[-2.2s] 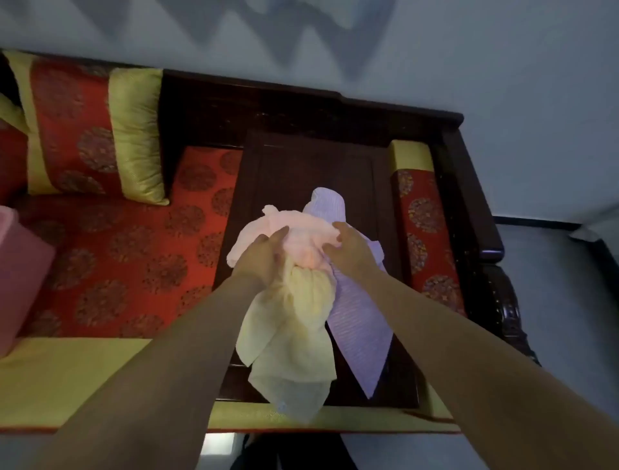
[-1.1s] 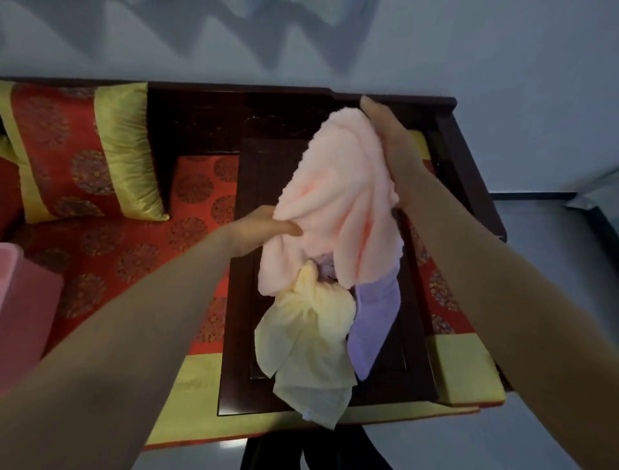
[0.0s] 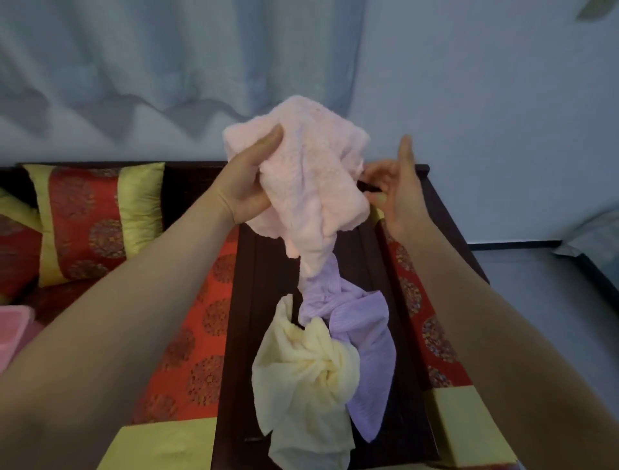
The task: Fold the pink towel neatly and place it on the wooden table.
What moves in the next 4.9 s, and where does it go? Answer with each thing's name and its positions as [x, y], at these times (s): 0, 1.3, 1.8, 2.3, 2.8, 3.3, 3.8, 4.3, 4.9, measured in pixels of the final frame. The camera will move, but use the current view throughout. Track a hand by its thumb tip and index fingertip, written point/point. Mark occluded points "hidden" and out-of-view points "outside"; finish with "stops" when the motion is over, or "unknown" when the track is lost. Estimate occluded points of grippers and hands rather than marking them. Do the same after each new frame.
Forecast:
pink towel: [305, 174] [289, 188] [302, 313] [308, 329] [305, 309] [307, 310] [308, 308] [313, 282] [306, 204]
left hand: [283, 132]/[305, 141] [204, 139]/[213, 138] unknown
right hand: [396, 136]/[366, 171] [368, 159]/[366, 155] [339, 326]/[347, 324] [343, 268]/[345, 255] [331, 274]/[327, 272] [318, 251]/[318, 253] [317, 257]/[319, 259] [357, 214]/[360, 213] [387, 186]/[390, 176]

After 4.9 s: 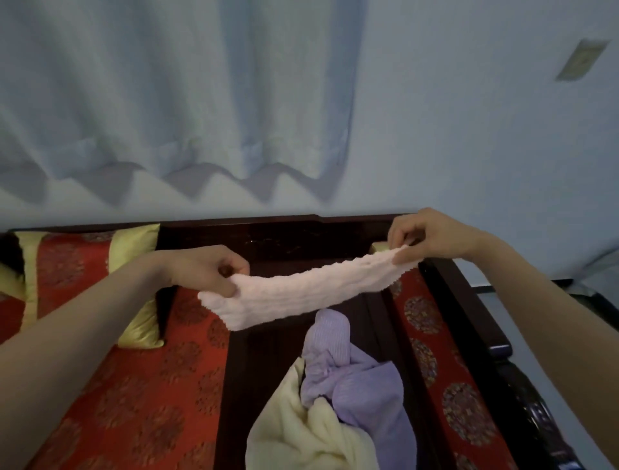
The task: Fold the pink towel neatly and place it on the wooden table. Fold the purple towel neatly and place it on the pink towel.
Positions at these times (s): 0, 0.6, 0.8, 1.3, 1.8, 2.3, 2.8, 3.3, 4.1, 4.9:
pink towel: [305, 291] [315, 350] [307, 339] [303, 334] [301, 271] [304, 269] [306, 275] stops
purple ribbed towel: [363, 388] [363, 388] [363, 388] [363, 388] [363, 388] [363, 388] [363, 388] [350, 374] [345, 386] [347, 315]
left hand: [230, 294]/[236, 293] [258, 365]/[261, 356] [254, 346]/[257, 336] [274, 348]/[261, 333] [267, 282]/[267, 273] [302, 306]/[298, 282] [297, 297]/[288, 277] [305, 358]/[307, 361] [303, 361]/[305, 347] [301, 315]/[327, 328]
right hand: [393, 265]/[396, 256] [377, 324]/[375, 325] [355, 301]/[354, 303] [344, 323]/[345, 303] [347, 265]/[345, 258] [319, 298]/[320, 278] [319, 290]/[321, 272] [338, 361]/[350, 355] [340, 356]/[339, 360] [362, 238]/[351, 245]

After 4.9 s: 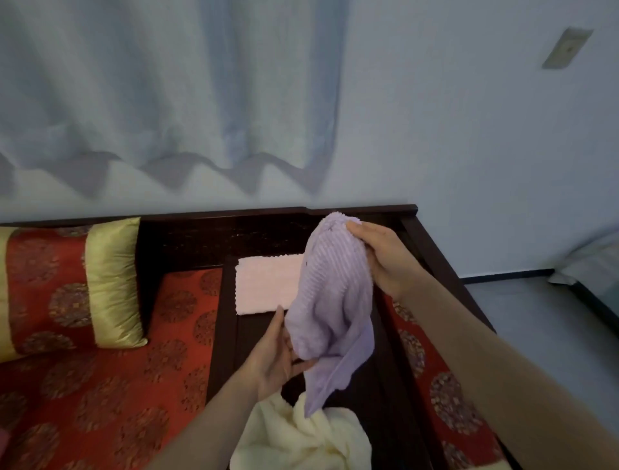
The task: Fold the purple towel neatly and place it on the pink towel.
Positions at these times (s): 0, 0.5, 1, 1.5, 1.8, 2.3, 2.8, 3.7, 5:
purple ribbed towel: [332, 305] [286, 256] [300, 338] [307, 383] [308, 375] [306, 361] [300, 375] [304, 343] [300, 366]
left hand: [285, 307]/[313, 320] [192, 195]/[196, 186] [210, 398]/[217, 382] [238, 357]/[241, 357] [265, 299]/[269, 283] [258, 316]/[258, 321] [235, 324]/[236, 324] [245, 273]/[241, 268] [216, 403]/[219, 401]
right hand: [347, 226]/[335, 233] [405, 156]/[399, 183] [396, 327]/[411, 339] [364, 354]/[378, 359] [355, 314]/[360, 303] [351, 335]/[355, 325] [333, 313]/[339, 315] [359, 264]/[366, 271] [384, 351]/[378, 353]

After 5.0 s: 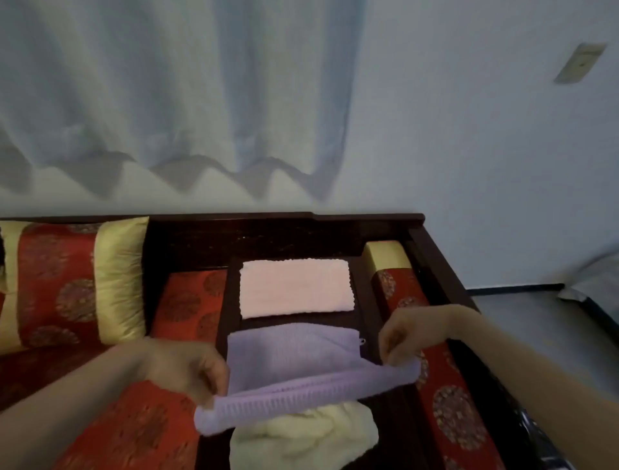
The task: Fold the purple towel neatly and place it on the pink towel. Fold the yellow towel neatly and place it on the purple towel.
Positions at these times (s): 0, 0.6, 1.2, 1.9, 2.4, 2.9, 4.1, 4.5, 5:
purple ribbed towel: [302, 373] [302, 373] [297, 341] [295, 275] stops
yellow towel: [303, 436] [303, 436] [303, 436] [303, 436] [303, 436] [294, 408] [247, 422] [279, 309] [301, 185]
left hand: [217, 406]/[220, 405] [241, 349]/[239, 353] [251, 313]/[244, 324] [270, 270]/[257, 248] [282, 286]/[274, 265] [267, 383]/[260, 373] [273, 314]/[284, 311] [237, 242]/[230, 240] [186, 84]/[210, 105]
right hand: [387, 361]/[381, 364] [352, 338]/[350, 341] [351, 328]/[356, 327] [324, 267]/[333, 245] [307, 285]/[313, 266] [308, 372]/[317, 378] [285, 322]/[273, 300] [341, 164]/[352, 171] [414, 78]/[445, 78]

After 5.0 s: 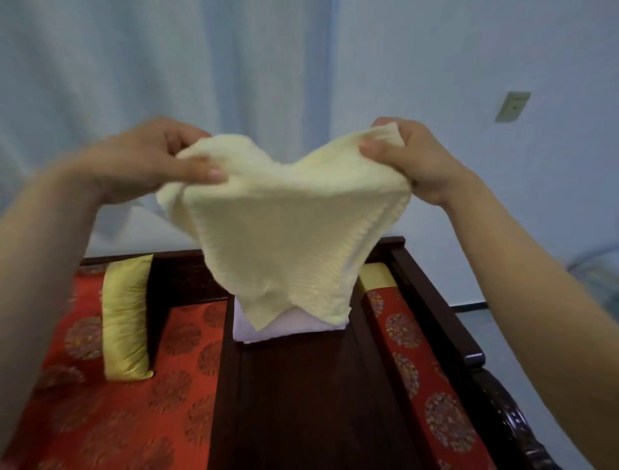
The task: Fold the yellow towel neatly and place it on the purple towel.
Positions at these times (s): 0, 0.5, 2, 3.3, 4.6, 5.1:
purple ribbed towel: [290, 325] [290, 325] [290, 325] [288, 283] [289, 320] [289, 320]
yellow towel: [285, 223] [295, 387] [300, 351] [300, 347] [325, 308] [322, 275]
left hand: [222, 173]/[228, 175] [244, 437]/[244, 437] [269, 308]/[267, 314] [247, 298]/[242, 296] [289, 315]/[287, 302] [260, 258]/[257, 258]
right hand: [357, 148]/[375, 148] [363, 404]/[359, 401] [343, 304]/[343, 301] [333, 291]/[331, 293] [347, 250]/[344, 251] [373, 224]/[370, 226]

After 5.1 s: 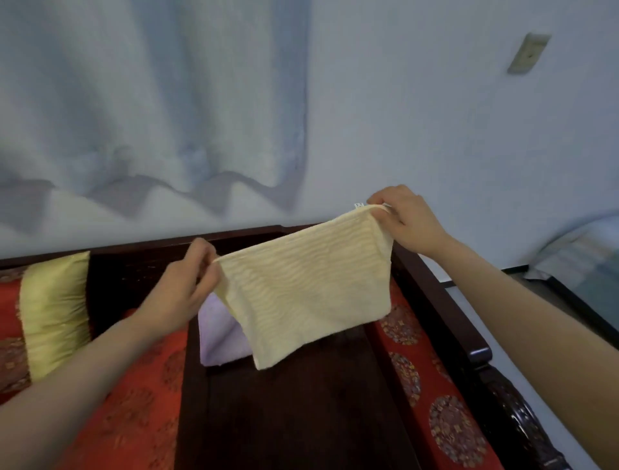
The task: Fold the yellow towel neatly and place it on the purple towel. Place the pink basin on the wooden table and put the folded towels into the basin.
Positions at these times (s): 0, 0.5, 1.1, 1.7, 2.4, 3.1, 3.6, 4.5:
yellow towel: [308, 283] [279, 336] [303, 446] [305, 449] [273, 307] [263, 302] stops
left hand: [217, 264]/[211, 266] [183, 395]/[198, 361] [231, 419]/[231, 420] [247, 443]/[232, 438] [234, 299]/[212, 276] [208, 318]/[198, 298] outside outside
right hand: [375, 208]/[370, 210] [392, 315]/[388, 318] [359, 383]/[358, 382] [350, 405]/[366, 399] [305, 278]/[314, 254] [279, 298]/[287, 277] [67, 456]/[97, 420] outside

